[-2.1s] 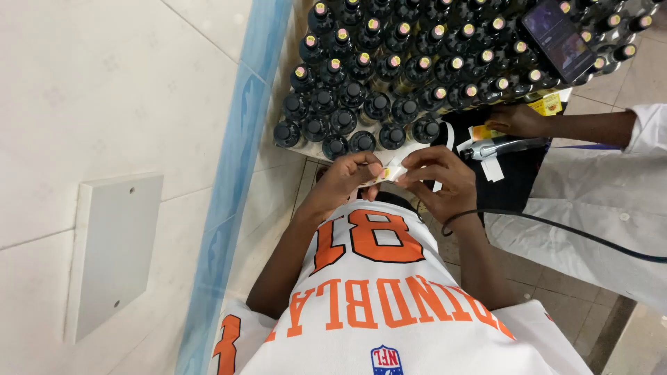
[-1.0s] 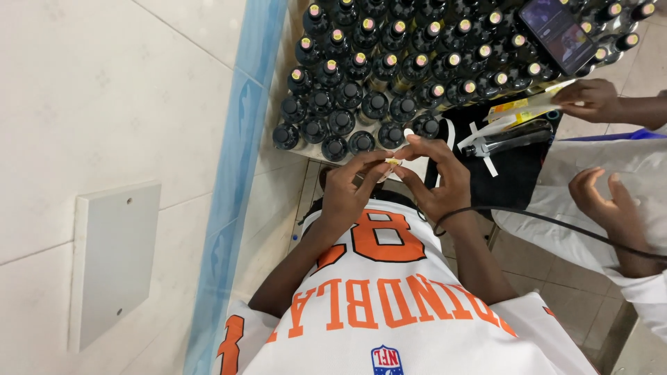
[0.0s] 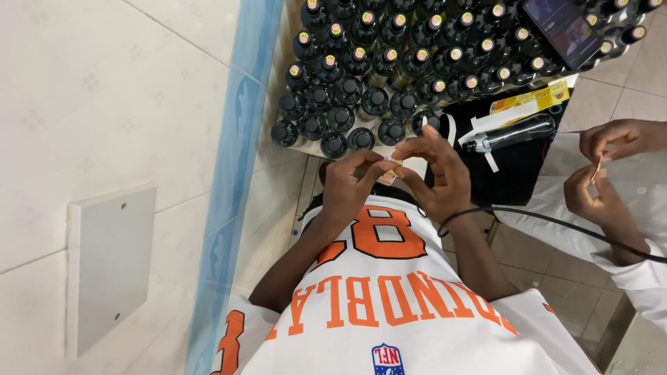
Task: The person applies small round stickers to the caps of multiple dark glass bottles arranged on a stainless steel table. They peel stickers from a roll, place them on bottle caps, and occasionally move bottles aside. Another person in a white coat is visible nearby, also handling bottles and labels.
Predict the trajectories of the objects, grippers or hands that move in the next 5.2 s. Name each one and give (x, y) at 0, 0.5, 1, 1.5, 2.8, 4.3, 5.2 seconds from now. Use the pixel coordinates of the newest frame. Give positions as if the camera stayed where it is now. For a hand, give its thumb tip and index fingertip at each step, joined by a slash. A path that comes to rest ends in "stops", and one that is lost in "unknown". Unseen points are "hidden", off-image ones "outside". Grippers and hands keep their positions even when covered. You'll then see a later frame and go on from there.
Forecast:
white backing strip of round stickers: (392, 167) (394, 166) (396, 162) (397, 163) (362, 169) (348, 170) (343, 170)
left hand: (393, 161)/(387, 162) (392, 163)/(397, 154) (397, 162)/(389, 167) (394, 168)/(392, 141) (367, 170)/(363, 182) (352, 170)/(350, 185) (345, 170)/(346, 185)
right hand: (398, 169)/(428, 123) (402, 163)/(436, 118) (408, 166)/(443, 125) (404, 163)/(439, 125) (408, 95)/(431, 61) (382, 95)/(393, 61) (378, 91)/(382, 55)

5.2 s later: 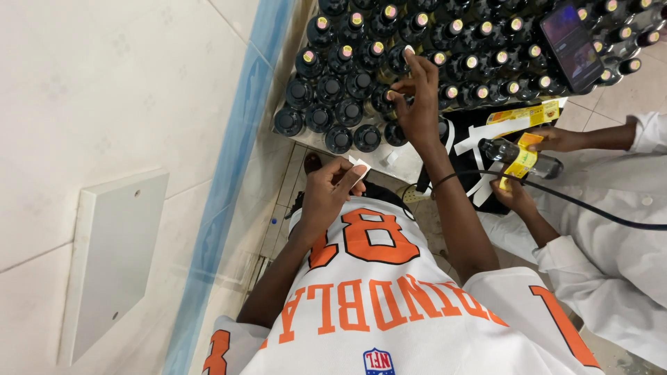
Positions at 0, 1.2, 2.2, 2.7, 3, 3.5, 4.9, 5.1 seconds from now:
white backing strip of round stickers: (359, 168) (344, 171) (331, 175) (327, 176) (329, 176) (322, 165) (354, 155) (352, 153)
left hand: (362, 168)/(359, 183) (347, 171)/(346, 184) (334, 175)/(336, 190) (329, 175)/(332, 190) (330, 177)/(333, 191) (320, 154)/(329, 170) (365, 161)/(364, 167) (365, 161)/(359, 172)
right hand: (393, 89)/(407, 52) (367, 76)/(365, 46) (332, 85)/(333, 87) (328, 85)/(328, 81) (329, 80)/(330, 78) (332, 166)/(329, 135) (368, 160)/(367, 152) (375, 164)/(375, 155)

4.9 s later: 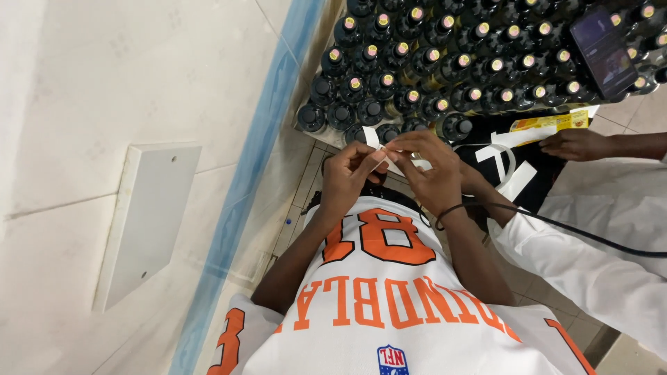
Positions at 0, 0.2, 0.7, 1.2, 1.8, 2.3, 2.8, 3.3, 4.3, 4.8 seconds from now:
white backing strip of round stickers: (374, 146) (372, 144) (391, 156) (391, 154) (391, 151) (391, 152) (395, 161) (394, 156) (397, 155) (394, 162)
left hand: (385, 153)/(384, 159) (385, 152)/(378, 163) (388, 162)/(395, 147) (389, 157)/(392, 160) (393, 156)/(393, 160) (394, 152)/(385, 166) (394, 158)/(402, 147) (394, 154)/(393, 164) (391, 159)/(400, 160) (396, 162)/(383, 180)
right hand: (388, 151)/(388, 143) (394, 154)/(396, 146) (397, 155)/(410, 128) (398, 155)/(405, 134) (400, 151)/(402, 132) (405, 159)/(425, 120) (404, 153)/(440, 105) (402, 156)/(431, 114) stops

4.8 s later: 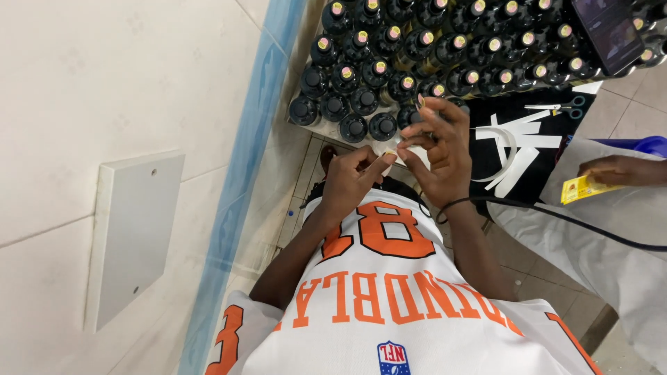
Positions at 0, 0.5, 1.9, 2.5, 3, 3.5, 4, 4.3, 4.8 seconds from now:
white backing strip of round stickers: (389, 156) (359, 173) (368, 168) (370, 165) (373, 167) (375, 168) stops
left hand: (391, 157)/(379, 175) (363, 167)/(353, 192) (370, 160)/(363, 184) (373, 158)/(365, 182) (376, 160)/(367, 183) (379, 160)/(370, 183) (380, 161)/(372, 184) stops
right hand: (400, 148)/(425, 107) (424, 102)/(446, 65) (417, 103)/(436, 79) (450, 135)/(476, 110) (448, 135)/(472, 112) (447, 131)/(473, 108) (466, 120)/(496, 103) (469, 111)/(489, 96) (465, 112)/(484, 94)

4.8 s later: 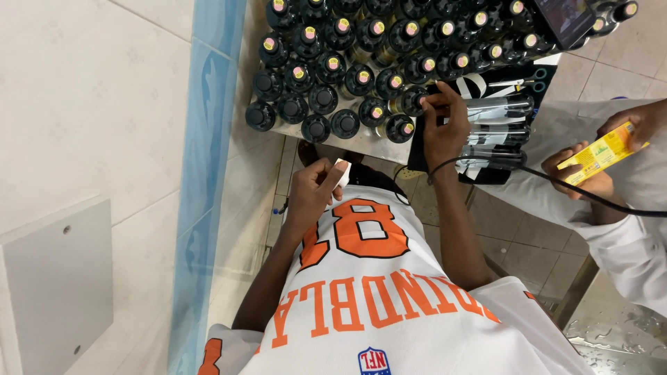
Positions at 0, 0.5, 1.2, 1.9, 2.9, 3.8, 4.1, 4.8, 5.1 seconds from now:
white backing strip of round stickers: (342, 172) (341, 172) (330, 177) (317, 181) (315, 170) (335, 158) (337, 152) (339, 153) (352, 153)
left hand: (343, 164)/(339, 189) (343, 163)/(339, 188) (330, 170)/(329, 194) (317, 174)/(317, 198) (312, 165)/(318, 186) (332, 158)/(342, 155) (338, 157)/(346, 155) (344, 155)/(341, 171) (345, 160)/(344, 134)
right hand: (425, 101)/(440, 82) (423, 95)/(442, 74) (384, 107)/(387, 102) (345, 123)/(347, 120) (356, 118)/(347, 111) (341, 156)/(340, 144) (345, 156)/(346, 146) (350, 159)/(353, 147) (357, 153)/(363, 127)

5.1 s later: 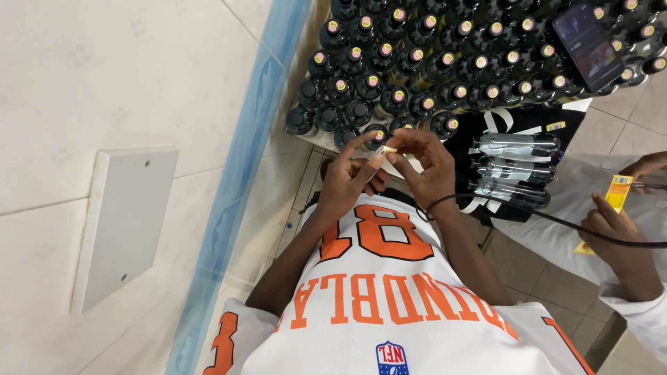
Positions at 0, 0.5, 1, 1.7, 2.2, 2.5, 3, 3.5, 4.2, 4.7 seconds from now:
white backing strip of round stickers: (384, 154) (385, 157) (378, 155) (388, 157) (387, 159) (386, 159) (387, 159) (374, 161) (334, 173) (326, 170)
left hand: (377, 159)/(378, 137) (382, 158)/(387, 165) (384, 158)/(377, 173) (383, 159)/(389, 156) (389, 159)/(386, 171) (389, 162)/(379, 177) (384, 164)/(394, 163) (376, 161)/(371, 180) (336, 171)/(329, 191) (332, 172)/(326, 192)
right hand: (388, 155)/(397, 132) (385, 154)/(396, 136) (386, 164)/(402, 129) (391, 158)/(414, 116) (395, 158)/(416, 119) (392, 162)/(413, 122) (393, 159)/(419, 118) (382, 158)/(407, 115) (360, 105)/(361, 72) (357, 101)/(356, 75)

